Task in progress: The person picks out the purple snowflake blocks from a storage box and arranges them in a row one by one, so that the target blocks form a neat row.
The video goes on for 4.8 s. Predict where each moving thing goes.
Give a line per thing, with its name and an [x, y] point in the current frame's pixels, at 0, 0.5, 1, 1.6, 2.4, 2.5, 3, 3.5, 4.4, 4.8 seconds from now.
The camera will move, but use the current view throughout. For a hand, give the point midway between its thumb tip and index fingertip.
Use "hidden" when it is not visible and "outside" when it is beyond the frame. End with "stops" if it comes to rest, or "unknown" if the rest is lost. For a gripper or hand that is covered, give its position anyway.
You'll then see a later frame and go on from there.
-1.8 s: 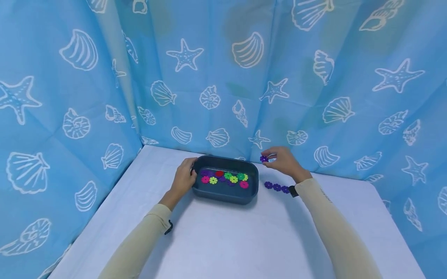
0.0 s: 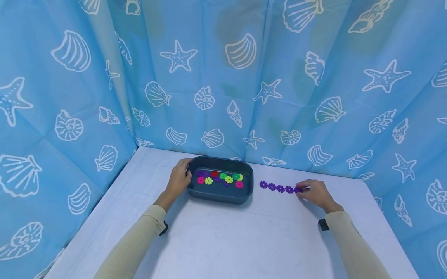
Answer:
right hand: [296, 188] [290, 177] [249, 158] [215, 168] [215, 174] [214, 175] stops

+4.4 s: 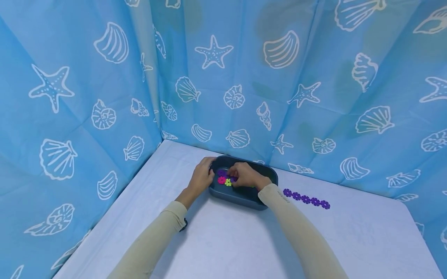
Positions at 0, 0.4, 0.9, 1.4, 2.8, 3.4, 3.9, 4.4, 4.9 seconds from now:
purple snowflake block: [233, 179] [234, 176] [238, 168] [258, 162] [339, 202] [337, 206] stops
right hand: [232, 178] [233, 176] [237, 169] [256, 162] [335, 200] [334, 204] [333, 203] [326, 186] [271, 158]

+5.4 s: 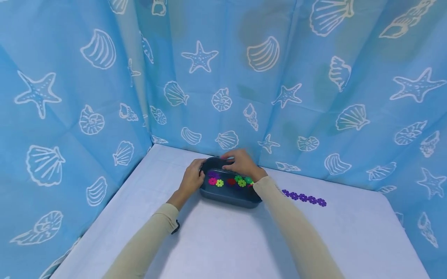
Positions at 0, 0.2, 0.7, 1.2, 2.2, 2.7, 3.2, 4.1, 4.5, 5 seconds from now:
purple snowflake block: [212, 174] [212, 174] [212, 174] [213, 172] [212, 171] [212, 169] [228, 156] [299, 171] [323, 188] [332, 203]
right hand: [225, 163] [220, 167] [214, 172] [212, 172] [212, 173] [213, 170] [229, 156] [297, 170] [320, 186] [329, 200]

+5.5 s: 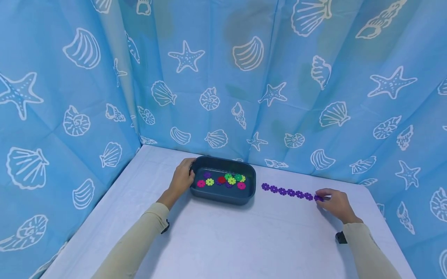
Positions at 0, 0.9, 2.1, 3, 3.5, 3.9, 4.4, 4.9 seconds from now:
purple snowflake block: [208, 176] [208, 176] [208, 176] [208, 174] [210, 175] [210, 175] [220, 161] [268, 158]
right hand: [315, 196] [304, 171] [214, 163] [210, 173] [211, 175] [210, 175] [222, 162] [268, 159]

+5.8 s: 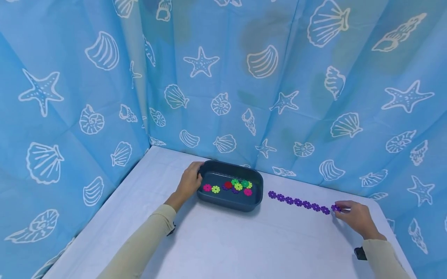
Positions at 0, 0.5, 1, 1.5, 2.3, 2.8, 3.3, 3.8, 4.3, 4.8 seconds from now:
right hand: [333, 207] [334, 212] [331, 211] [327, 199] [245, 165] [235, 181] [232, 179] [227, 181] [224, 179] [221, 180]

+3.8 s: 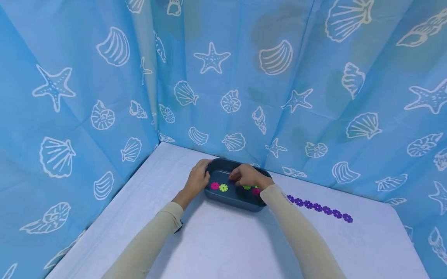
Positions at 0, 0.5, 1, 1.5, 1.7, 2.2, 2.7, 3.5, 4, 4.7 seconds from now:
purple snowflake block: [233, 181] [232, 179] [231, 179] [229, 179] [229, 179] [230, 181] [230, 179] [252, 162] [291, 172] [352, 205]
right hand: [235, 180] [232, 178] [229, 179] [226, 179] [226, 180] [230, 181] [231, 178] [253, 163] [290, 172] [349, 205]

